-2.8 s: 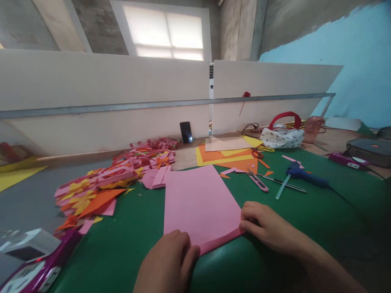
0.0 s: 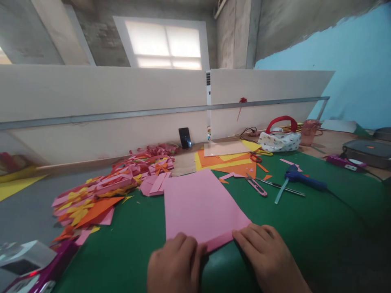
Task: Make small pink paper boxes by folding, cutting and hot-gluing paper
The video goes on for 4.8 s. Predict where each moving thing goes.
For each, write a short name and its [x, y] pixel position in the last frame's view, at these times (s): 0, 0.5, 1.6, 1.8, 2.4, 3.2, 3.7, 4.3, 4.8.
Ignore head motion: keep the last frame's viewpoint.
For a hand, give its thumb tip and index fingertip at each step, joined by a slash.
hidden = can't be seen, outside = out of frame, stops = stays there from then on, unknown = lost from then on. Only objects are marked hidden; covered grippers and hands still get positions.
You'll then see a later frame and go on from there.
right hand: [246, 246]/[232, 234] [244, 246]/[231, 234] [238, 251]/[221, 238] [238, 249]/[221, 237] [239, 252]/[222, 238] [246, 254]/[222, 241] [252, 244]/[234, 232] [295, 242]/[278, 235] [253, 234]/[249, 242]

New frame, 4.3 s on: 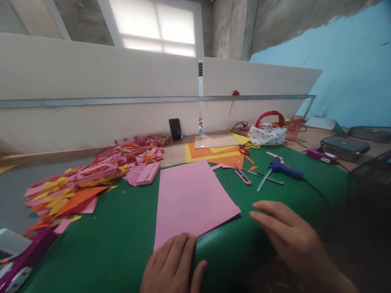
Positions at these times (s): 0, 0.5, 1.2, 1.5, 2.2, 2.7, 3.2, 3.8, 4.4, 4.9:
left hand: [200, 267]/[193, 238] [193, 236]/[193, 244] [186, 223]/[189, 228] [194, 230]/[201, 230] [195, 233]/[201, 233] [181, 225]/[179, 231] [177, 229]/[173, 241] [171, 233]/[166, 247] [218, 255]/[204, 226] [178, 279]/[173, 243]
right hand: [269, 222]/[256, 216] [234, 218]/[230, 225] [229, 211]/[229, 213] [216, 230]/[206, 225] [217, 249]/[210, 222] [211, 248]/[207, 226] [213, 246]/[207, 227] [215, 246]/[207, 226] [217, 249]/[208, 226] [247, 231]/[239, 214]

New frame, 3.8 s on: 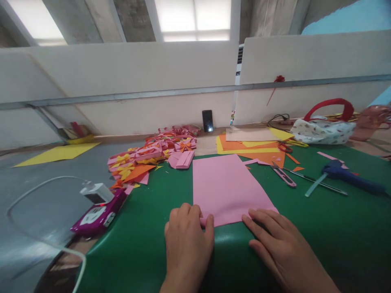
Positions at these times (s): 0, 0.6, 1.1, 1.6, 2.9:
left hand: [208, 215]/[203, 226] [257, 250]/[241, 218] [214, 257]/[210, 225] [209, 260]/[207, 226] [214, 212]/[209, 220]
right hand: [252, 240]/[243, 218] [253, 243]/[244, 219] [291, 236]/[280, 216] [262, 238]/[258, 214] [258, 207]/[263, 214]

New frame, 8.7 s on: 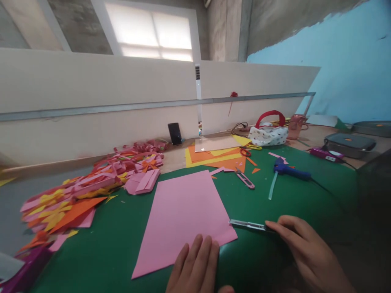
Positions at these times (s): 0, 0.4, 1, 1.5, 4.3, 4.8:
slim silver utility knife: [254, 226] [255, 231] [256, 235] [253, 237] [251, 244] [246, 248]
right hand: [283, 241]/[266, 226] [287, 244]/[268, 231] [284, 241]/[266, 237] [285, 247]/[263, 240] [275, 271]/[260, 245] [272, 272]/[256, 251]

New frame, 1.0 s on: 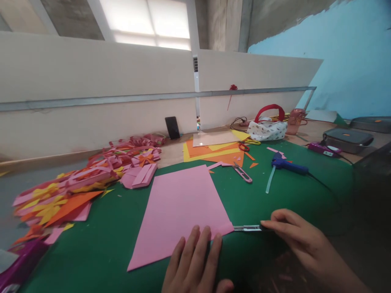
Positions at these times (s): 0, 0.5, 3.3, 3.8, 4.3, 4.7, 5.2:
pink paper sheet: [181, 212] [181, 212] hidden hidden [204, 199] stops
slim silver utility knife: [253, 228] [250, 230] [247, 236] [243, 240] [246, 228] [246, 230] [242, 232]
right hand: [280, 233]/[262, 229] [281, 239]/[260, 232] [271, 261]/[256, 237] [267, 263]/[252, 243] [267, 250]/[253, 232] [269, 255]/[255, 229] [264, 250]/[248, 232]

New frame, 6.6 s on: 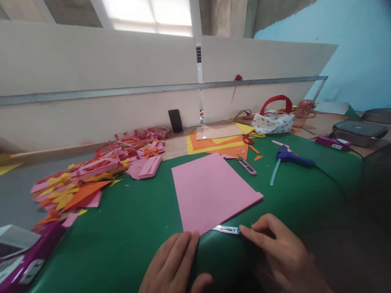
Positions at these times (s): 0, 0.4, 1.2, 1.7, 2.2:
pink paper sheet: [211, 190] [214, 191] [213, 190] [202, 190] [200, 189]
slim silver utility knife: [233, 230] [221, 237] [221, 235] [222, 233] [216, 234]
right hand: [259, 246]/[240, 230] [242, 244]/[230, 237] [245, 243]/[229, 236] [251, 242]/[232, 233] [242, 238]/[224, 235]

